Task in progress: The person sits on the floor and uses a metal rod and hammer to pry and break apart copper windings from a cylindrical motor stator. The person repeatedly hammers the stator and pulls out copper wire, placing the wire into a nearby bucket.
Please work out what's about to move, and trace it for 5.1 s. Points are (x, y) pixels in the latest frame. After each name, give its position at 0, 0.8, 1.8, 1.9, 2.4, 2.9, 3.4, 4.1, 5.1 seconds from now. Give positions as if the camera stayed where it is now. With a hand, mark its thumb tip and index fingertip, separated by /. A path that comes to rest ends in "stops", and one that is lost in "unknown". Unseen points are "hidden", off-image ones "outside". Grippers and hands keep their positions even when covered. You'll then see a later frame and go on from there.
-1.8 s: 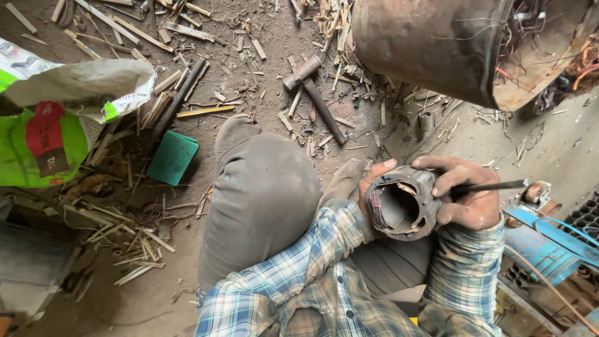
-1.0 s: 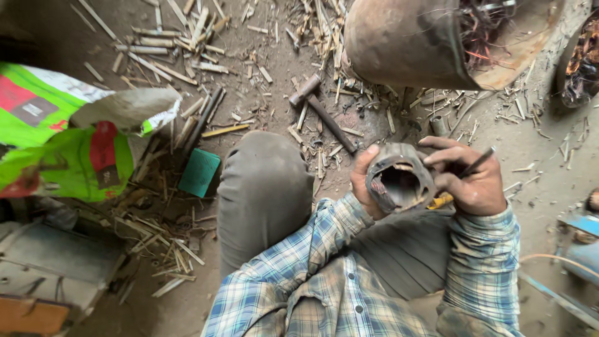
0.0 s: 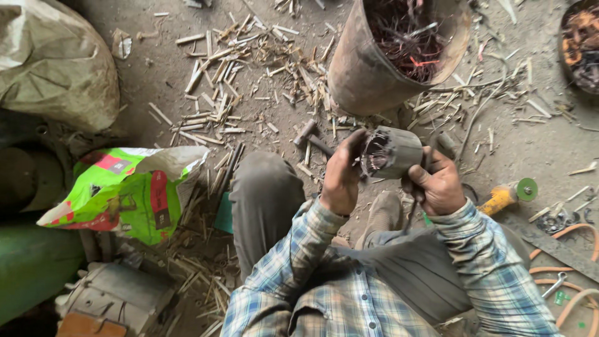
cylindrical motor stator: (391, 154) (360, 149) (388, 177) (393, 180) (409, 185) (405, 187) (395, 176) (396, 179) (394, 167)
metal rod: (417, 195) hidden (439, 230) (440, 232) (449, 237) (435, 235) (416, 214) (450, 230) (448, 204)
left hand: (344, 151)/(363, 131) (382, 167)/(356, 135) (406, 196)/(375, 154) (411, 200)/(381, 157) (417, 199)/(395, 159) (412, 202)/(393, 165) (410, 198)/(395, 164) (411, 200)/(389, 157) (402, 185)/(382, 144)
right hand: (413, 166)/(407, 156) (513, 140)/(488, 137) (476, 260)/(476, 244) (479, 267)/(476, 247) (494, 294)/(482, 255) (481, 295)/(470, 256) (439, 241)/(435, 219) (495, 268)/(487, 245) (484, 249)/(483, 217)

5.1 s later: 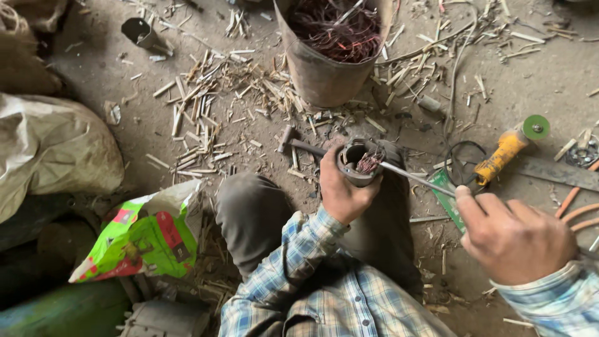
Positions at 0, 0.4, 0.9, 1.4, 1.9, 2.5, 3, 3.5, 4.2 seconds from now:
cylindrical motor stator: (360, 160) (351, 165) (358, 167) (360, 162) (359, 160) (359, 167) (382, 186) (375, 181) (376, 177)
metal rod: (423, 182) (399, 191) (423, 191) (421, 176) (403, 190) (493, 249) (415, 156) (431, 163) (412, 199)
left hand: (376, 175)/(341, 143) (375, 182)/(343, 150) (378, 187)/(347, 144) (371, 180)/(347, 138) (374, 179)/(345, 142) (367, 195)/(361, 140) (356, 207)/(402, 157) (375, 223)/(364, 147) (380, 203)/(370, 147)
right hand: (473, 219)/(461, 185) (444, 221)/(430, 204) (490, 227)/(464, 196) (482, 195)/(477, 185) (434, 213)/(430, 208) (461, 232)/(459, 223) (405, 187)/(405, 177) (412, 197)/(419, 183) (444, 210)/(440, 199)

